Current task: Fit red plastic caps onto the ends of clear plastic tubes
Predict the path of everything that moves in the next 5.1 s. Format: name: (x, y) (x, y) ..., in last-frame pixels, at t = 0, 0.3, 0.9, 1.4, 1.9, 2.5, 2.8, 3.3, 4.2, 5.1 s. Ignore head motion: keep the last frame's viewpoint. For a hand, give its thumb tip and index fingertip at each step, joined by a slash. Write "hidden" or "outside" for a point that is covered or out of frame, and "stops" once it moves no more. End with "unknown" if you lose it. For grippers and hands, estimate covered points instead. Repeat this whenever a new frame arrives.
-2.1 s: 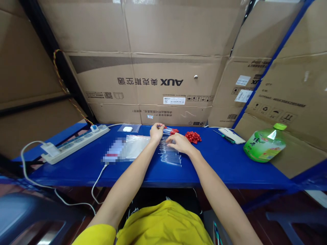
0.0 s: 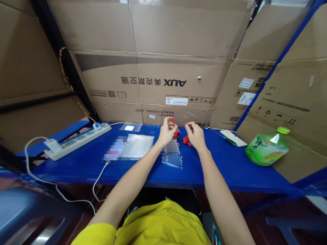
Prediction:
clear tube with red cap: (172, 122) (175, 126) (182, 131) (184, 133) (184, 135) (183, 126) (171, 123) (170, 130) stops
red plastic cap: (190, 126) (182, 128) (185, 131) (187, 132) (187, 135) (181, 134) (179, 134) (174, 133) (172, 133) hidden
left hand: (177, 126)/(174, 119) (179, 125)/(177, 124) (184, 132)/(182, 137) (186, 133)/(183, 139) (188, 137)/(182, 143) (183, 130)/(182, 136) (175, 122)/(178, 122) (159, 115)/(159, 128) (156, 116)/(159, 127) (162, 118)/(161, 130)
right hand: (187, 126)/(186, 127) (181, 127)/(181, 131) (186, 124)/(186, 135) (190, 122)/(191, 133) (191, 121)/(192, 132) (185, 122)/(183, 128) (181, 127)/(179, 131) (172, 134)/(171, 136) (172, 132)/(170, 133) (173, 134)/(172, 138)

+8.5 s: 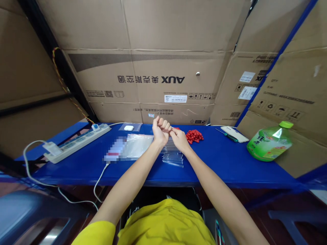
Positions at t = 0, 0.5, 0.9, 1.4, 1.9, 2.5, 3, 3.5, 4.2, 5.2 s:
left hand: (159, 115)/(158, 127) (159, 117)/(158, 128) (163, 115)/(161, 128) (162, 115)/(161, 127) (163, 115)/(161, 127) (156, 116)/(157, 125) (159, 114)/(159, 125) (162, 113)/(162, 125) (159, 114)/(158, 126) (152, 112)/(152, 122)
right hand: (170, 131)/(170, 136) (170, 132)/(170, 135) (171, 132)/(174, 138) (170, 131)/(173, 136) (170, 132)/(173, 136) (170, 131)/(168, 132) (169, 133)/(168, 137) (170, 132)/(174, 137) (170, 132)/(169, 134) (181, 129)/(177, 130)

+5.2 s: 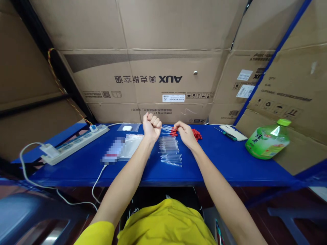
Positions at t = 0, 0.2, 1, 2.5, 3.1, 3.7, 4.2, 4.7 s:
clear tube with red cap: (161, 127) (164, 127) (169, 128) hidden hidden hidden hidden hidden
red plastic cap: (175, 129) (189, 121) hidden hidden hidden hidden hidden hidden
left hand: (150, 112)/(150, 122) (158, 114)/(156, 120) (166, 123)/(169, 129) (169, 132)/(170, 133) (175, 131)/(174, 134) (177, 129)/(176, 133) (175, 132)/(176, 132) (176, 131)/(175, 136)
right hand: (179, 128)/(175, 129) (186, 124)/(187, 120) (183, 132)/(186, 133) (179, 130)/(178, 128) (176, 131)/(177, 131) (179, 128)/(177, 130) (177, 131)/(177, 131) (177, 132)/(176, 132)

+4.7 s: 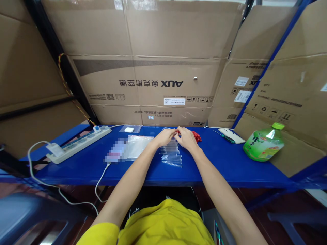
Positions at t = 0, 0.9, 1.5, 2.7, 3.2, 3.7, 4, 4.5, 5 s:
clear tube with red cap: (175, 131) (175, 130) (176, 131) (176, 130) (167, 127) (172, 130) hidden hidden hidden
left hand: (176, 133)/(176, 137) (175, 132)/(175, 133) (176, 131)/(176, 135) (177, 127)/(172, 136) (162, 122)/(162, 128) (172, 129)/(171, 133) (170, 135)/(170, 136) (171, 139)/(171, 138) (165, 132)/(167, 133)
right hand: (178, 134)/(177, 134) (177, 133)/(176, 132) (179, 132)/(177, 133) (177, 132)/(181, 135) (190, 129)/(186, 132) (200, 123)/(201, 123) (196, 130)/(197, 129) (198, 127)/(198, 131) (178, 127)/(176, 127)

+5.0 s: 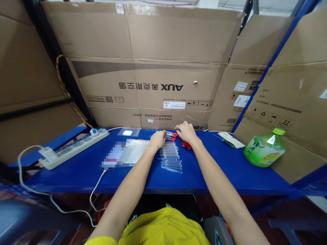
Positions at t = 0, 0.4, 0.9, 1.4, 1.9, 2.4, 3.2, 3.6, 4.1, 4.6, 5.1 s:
clear tube with red cap: (171, 133) (171, 133) (170, 131) (170, 130) (166, 128) (171, 128) (172, 132) stops
left hand: (165, 136)/(167, 137) (164, 135)/(165, 135) (170, 132)/(171, 134) (171, 131)/(169, 133) (162, 129)/(162, 132) (170, 128)/(172, 133) (172, 134)/(172, 135) (173, 135)/(172, 136) (172, 134)/(172, 138) (173, 133)/(173, 138) (173, 133)/(173, 135)
right hand: (178, 131)/(176, 131) (178, 134)/(176, 134) (174, 131)/(172, 129) (174, 129)/(174, 132) (174, 129)/(175, 133) (172, 131)/(171, 124) (174, 134)/(173, 134) (174, 136)/(172, 134) (174, 136)/(172, 134) (175, 135)/(173, 135) (174, 135)/(172, 132)

